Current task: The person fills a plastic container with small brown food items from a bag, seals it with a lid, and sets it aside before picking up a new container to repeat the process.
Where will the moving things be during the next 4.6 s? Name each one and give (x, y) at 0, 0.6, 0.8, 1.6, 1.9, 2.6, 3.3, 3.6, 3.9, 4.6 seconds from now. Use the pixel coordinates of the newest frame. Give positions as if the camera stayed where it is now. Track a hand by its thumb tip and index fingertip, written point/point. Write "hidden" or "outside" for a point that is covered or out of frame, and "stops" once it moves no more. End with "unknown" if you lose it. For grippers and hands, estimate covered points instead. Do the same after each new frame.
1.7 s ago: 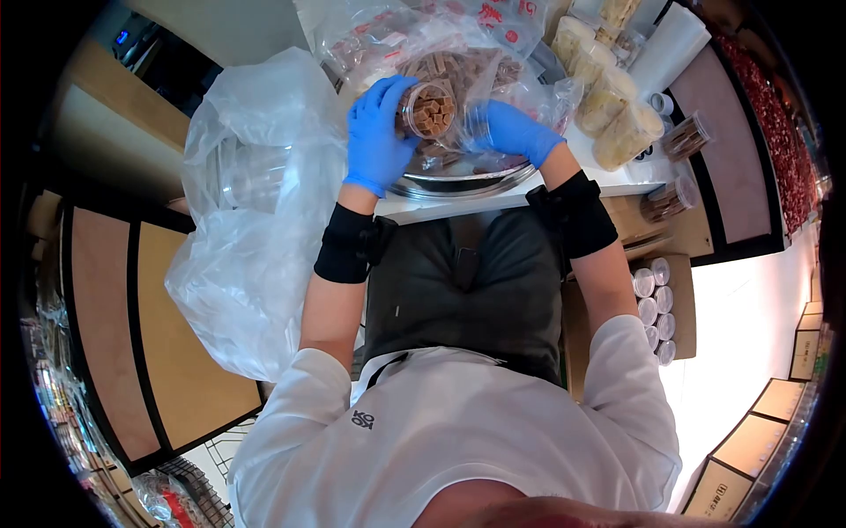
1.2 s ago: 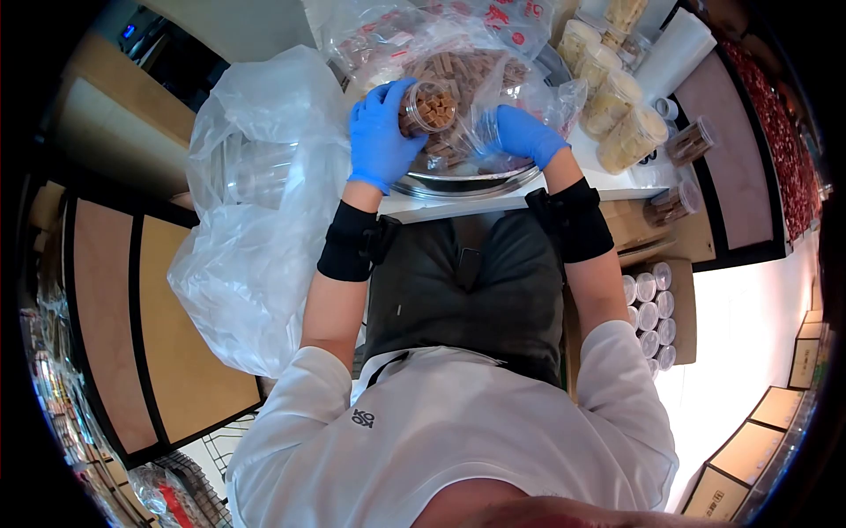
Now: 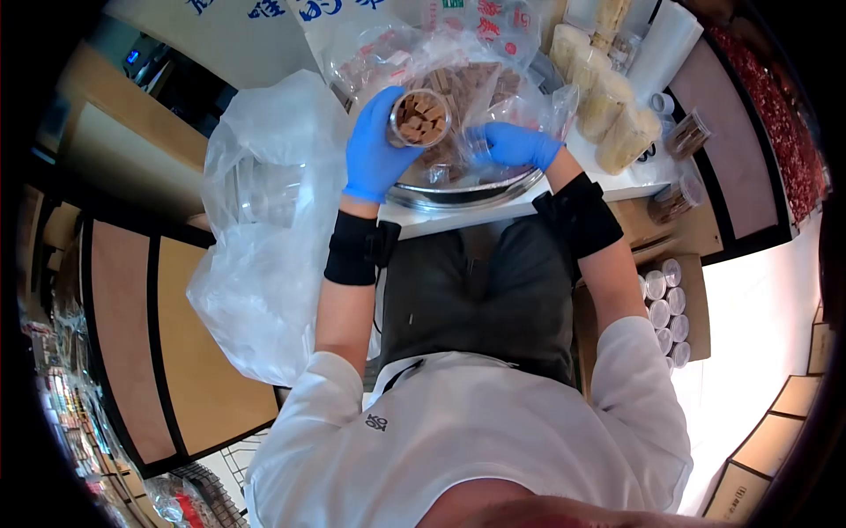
small bunch of brown food sticks: hidden hidden hidden (444, 131) (454, 129) (458, 119) (450, 110) hidden hidden hidden
left hand: (423, 134)/(399, 88) (416, 130)/(425, 88) (417, 131)/(424, 91) (418, 138)/(428, 93) (418, 137)/(425, 94) (418, 136)/(427, 94) (418, 136)/(427, 93) (420, 130)/(418, 86) (423, 132)/(416, 85) unknown
right hand: (471, 153)/(463, 144) (473, 160)/(461, 152) (476, 154)/(466, 145) (445, 154)/(432, 121) (455, 147)/(447, 107) (453, 121)/(445, 107) (446, 115)/(449, 104) (518, 103)/(524, 103) (468, 144)/(468, 130) (468, 167)/(459, 155)

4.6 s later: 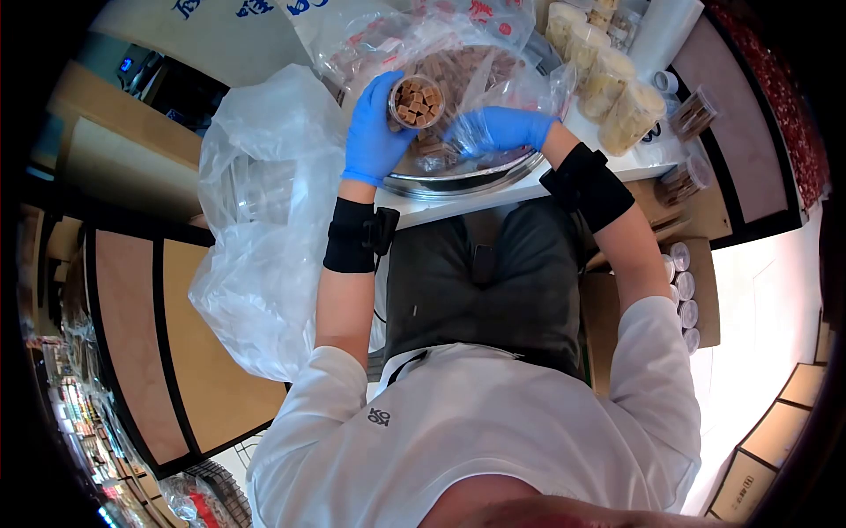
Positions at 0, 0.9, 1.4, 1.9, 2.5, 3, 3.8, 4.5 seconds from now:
clear plastic jar of brown food sticks: hidden (418, 106) (418, 108) (419, 109) (421, 107) (423, 108) (421, 114) (396, 106)
small bunch of brown food sticks: hidden (502, 53) (439, 88) (426, 96) (457, 85) (445, 86) (431, 99) hidden
right hand: (464, 152)/(455, 141) (500, 52)/(510, 42) (437, 96)/(430, 74) (437, 98)/(416, 83) (440, 87)/(450, 71) (437, 89)/(448, 71) (425, 103)/(423, 90) (406, 133)/(389, 97)

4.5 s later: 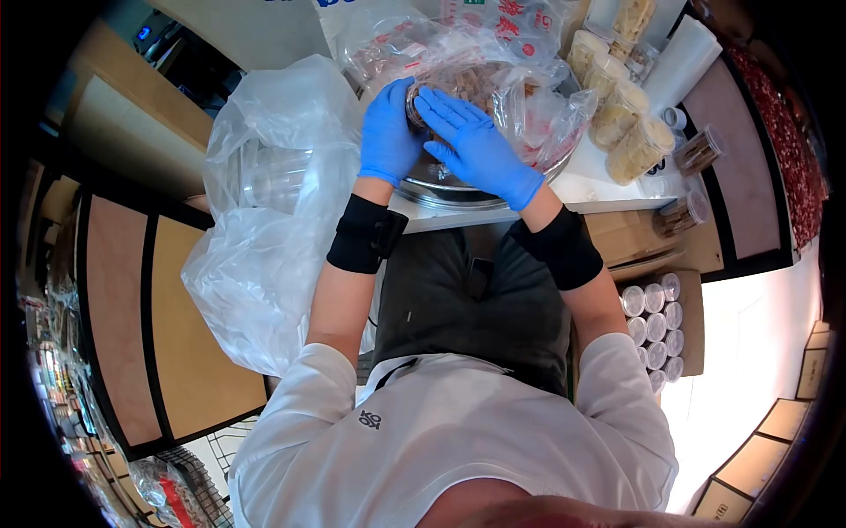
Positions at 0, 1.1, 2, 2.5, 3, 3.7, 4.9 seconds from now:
clear plastic jar of brown food sticks: (419, 111) (401, 101) (399, 102) (402, 103) (400, 102) (402, 102) (412, 100)
left hand: (426, 121)/(415, 76) (418, 117)/(384, 81) (416, 122)/(379, 85) (418, 121)/(382, 84) (420, 122)/(382, 84) (420, 123)/(383, 84) (425, 124)/(392, 83)
right hand: (428, 139)/(416, 101) (490, 131)/(485, 101) (498, 101)/(506, 92) (505, 109)/(512, 97) (504, 103)/(507, 97) (488, 104)/(498, 93) (509, 117)/(501, 103)

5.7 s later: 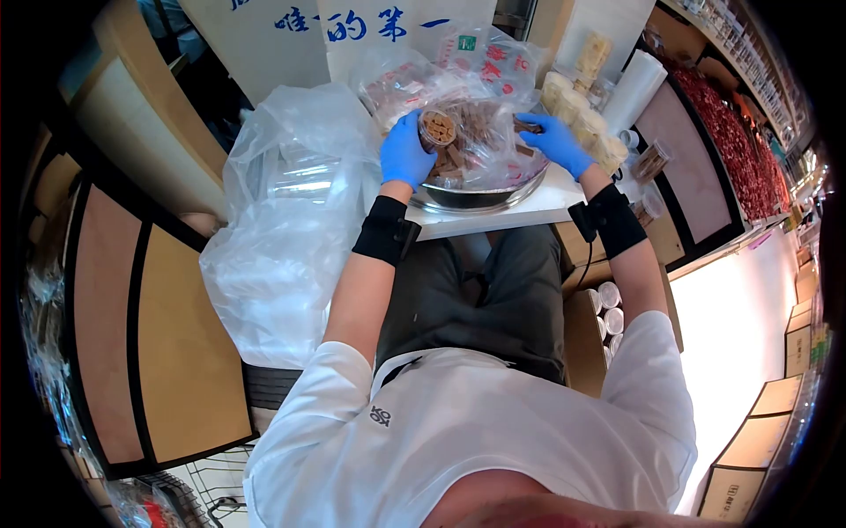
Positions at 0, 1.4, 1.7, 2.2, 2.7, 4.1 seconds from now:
small bunch of brown food sticks: (527, 127) (468, 120) (467, 123) (471, 115) (463, 122) (472, 121)
left hand: (434, 145)/(417, 109) (437, 152)/(437, 116) (438, 154)/(437, 116) unknown
right hand: (519, 134)/(514, 118) (463, 124)/(456, 115) (461, 125)/(452, 119) (465, 117)/(466, 104) (463, 130)/(455, 115) (456, 120)/(460, 110)

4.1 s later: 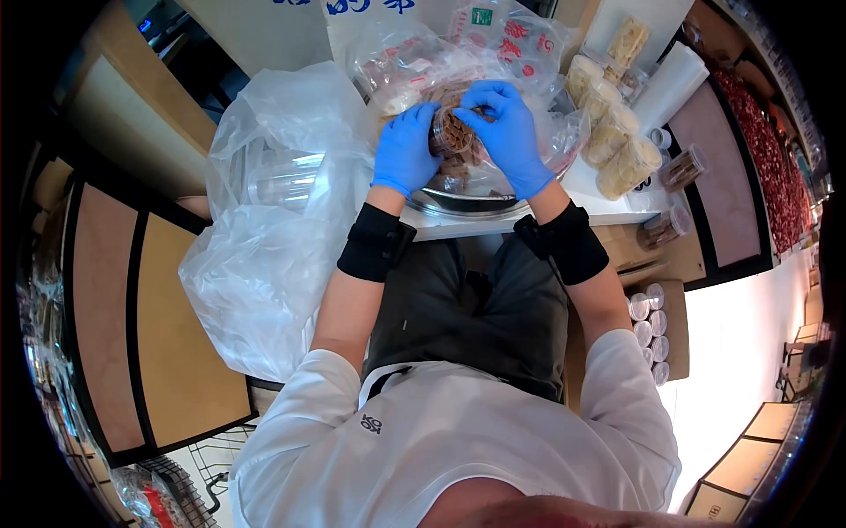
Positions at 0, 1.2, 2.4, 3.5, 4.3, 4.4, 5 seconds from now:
clear plastic jar of brown food sticks: hidden (441, 135) (448, 135) (451, 137) (453, 143) (452, 142) (427, 119)
small bunch of brown food sticks: (478, 112) (503, 113) (474, 130) (480, 124) (474, 130) (475, 134) (513, 106)
right hand: (459, 111)/(466, 98) (489, 108)/(492, 100) (467, 134)/(471, 119) (471, 125)/(479, 110) (470, 139)/(469, 123) (466, 141)/(464, 125) (497, 100)/(500, 92)

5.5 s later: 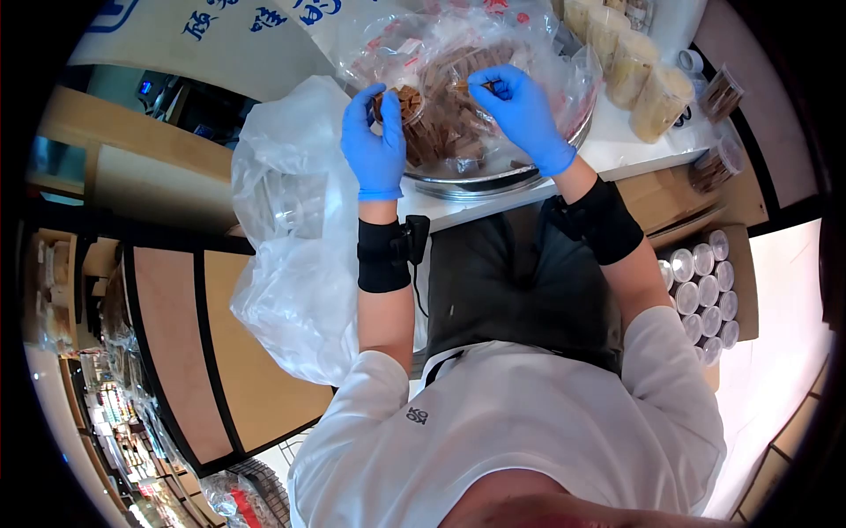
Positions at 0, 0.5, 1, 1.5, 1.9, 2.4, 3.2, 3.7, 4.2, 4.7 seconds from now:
clear plastic jar of brown food sticks: (411, 121) (411, 121) (411, 121) (412, 120) (410, 122) (406, 120) (453, 143) (443, 150) (445, 132) (447, 135)
single brown food stick: (378, 106) (363, 102) (346, 99) hidden hidden hidden hidden hidden hidden hidden
left hand: (393, 94)/(380, 84) (370, 92)/(366, 82) (337, 88)/(332, 76) (416, 116)/(382, 99) (429, 129)/(381, 98) (432, 132)/(380, 100) (463, 172)/(446, 114) (461, 171)/(431, 115) (456, 148)/(435, 99) (458, 149)/(435, 104)

